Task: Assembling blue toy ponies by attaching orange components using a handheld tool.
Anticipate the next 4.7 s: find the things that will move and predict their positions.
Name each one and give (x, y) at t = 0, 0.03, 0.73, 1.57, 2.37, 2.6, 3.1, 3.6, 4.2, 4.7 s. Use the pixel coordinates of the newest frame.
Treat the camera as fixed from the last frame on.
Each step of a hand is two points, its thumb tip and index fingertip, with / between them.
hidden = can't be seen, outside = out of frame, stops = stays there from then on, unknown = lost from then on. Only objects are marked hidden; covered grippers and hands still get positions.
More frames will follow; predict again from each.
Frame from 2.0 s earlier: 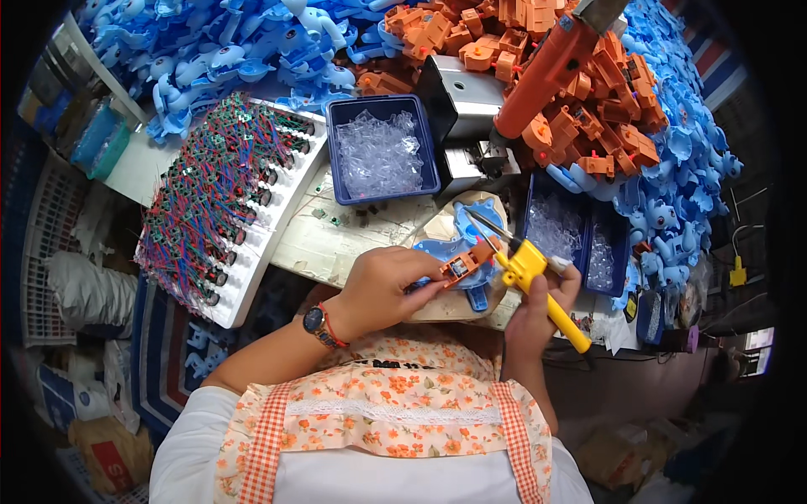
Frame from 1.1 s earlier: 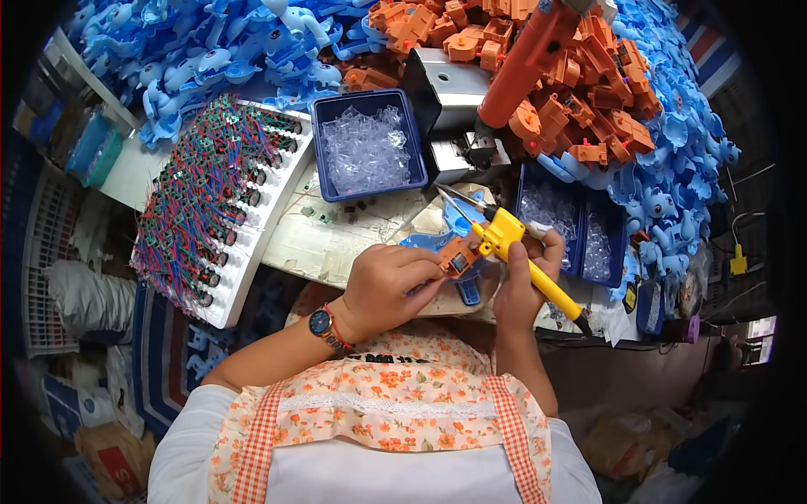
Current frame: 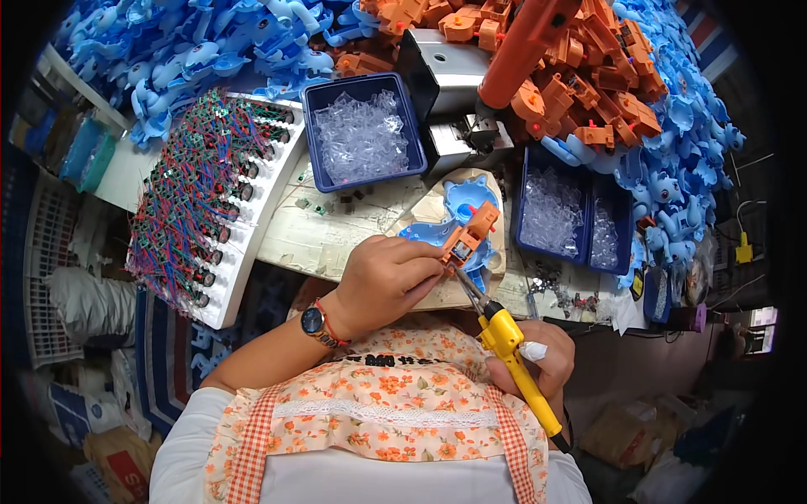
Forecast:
yellow soldering iron: (503, 335) (503, 335) (502, 335) (499, 332) (531, 331) (578, 321) (550, 340) (505, 333) (499, 328) (514, 333)
right hand: (479, 364)/(529, 341) (478, 363)/(528, 341) (476, 362)/(526, 341) (474, 360)/(519, 338) (506, 364)/(562, 327) (606, 348)/(609, 303) (569, 366)/(585, 331) (494, 361)/(525, 342) (480, 350)/(518, 339) (506, 363)/(538, 345)

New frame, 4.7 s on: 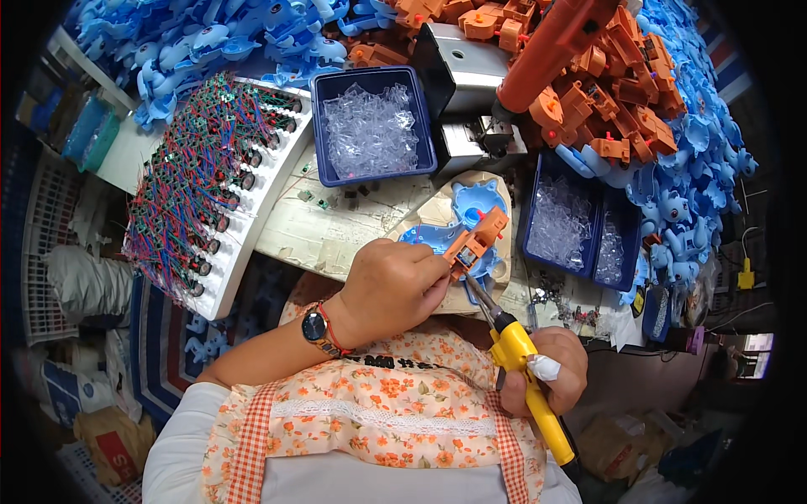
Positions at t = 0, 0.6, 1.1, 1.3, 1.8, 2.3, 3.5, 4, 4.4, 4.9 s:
yellow soldering iron: (514, 348) (532, 350) (543, 349) (543, 346) (526, 330) (521, 323) (515, 317) (519, 319) stops
left hand: (445, 280)/(440, 276) (405, 297)/(415, 258) (417, 296)/(409, 289) (418, 289)/(420, 283) (425, 263)/(422, 257) (427, 270)/(425, 262) (430, 270)/(424, 264) (432, 272)/(426, 265) (432, 273)/(427, 266) (430, 273)/(432, 252)
right hand: (503, 377)/(538, 363) (523, 374)/(559, 357) (532, 371)/(569, 359) (534, 364)/(572, 353) (521, 348)/(558, 333) (519, 339)/(549, 325) (513, 333)/(542, 322) (507, 332)/(546, 319) (508, 329)/(546, 316) (516, 333)/(555, 319)

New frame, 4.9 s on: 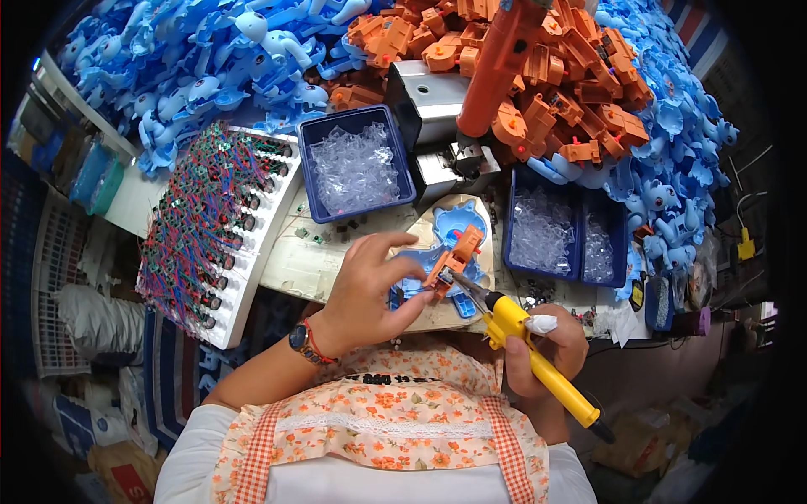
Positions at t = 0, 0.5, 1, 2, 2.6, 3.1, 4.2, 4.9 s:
yellow soldering iron: (508, 323) (537, 334) (539, 339) (546, 340) (537, 336) (514, 332) stops
wire harness with small speaker: (396, 340) (394, 318) (392, 324) (380, 252) (366, 268) hidden hidden hidden
left hand: (420, 292)/(419, 273) (397, 290)/(398, 287) (405, 289)/(411, 281) (371, 234)/(373, 229) (398, 256)/(395, 250) (428, 285)/(432, 279) stops
right hand: (502, 339)/(536, 321) (546, 350)/(574, 330) (552, 361)/(575, 332) (561, 357)/(582, 333) (546, 351)/(575, 329) (508, 348)/(544, 330) stops

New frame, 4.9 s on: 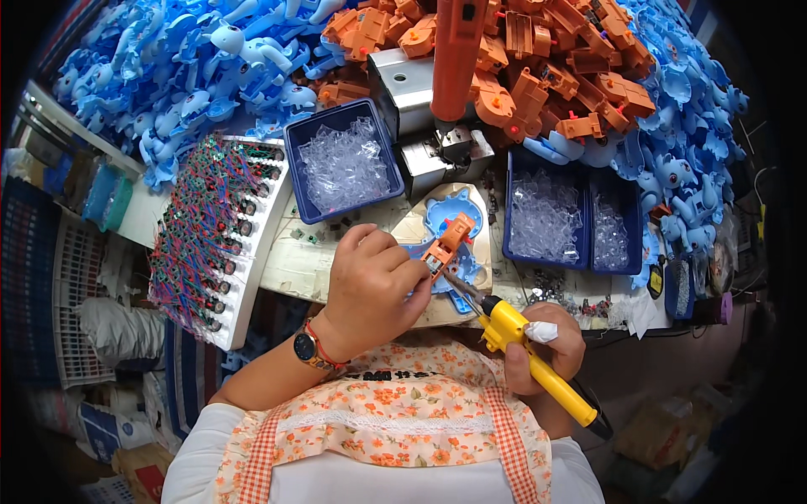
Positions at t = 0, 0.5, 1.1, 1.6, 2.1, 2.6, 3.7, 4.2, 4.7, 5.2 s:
yellow soldering iron: (506, 326) (502, 325) (507, 327) (546, 326) (565, 330) (564, 333) (541, 311) (531, 316) (519, 318) (516, 322)
wire harness with small speaker: hidden hidden hidden (373, 282) (373, 282) hidden (361, 274) (354, 273) stops
right hand: (500, 345)/(538, 327) (498, 343)/(534, 323) (501, 347)/(540, 327) (553, 348)/(577, 327) (578, 348)/(598, 329) (571, 348)/(600, 332) (548, 326)/(574, 311) (527, 338)/(565, 325) (512, 338)/(551, 322) (501, 346)/(544, 331)

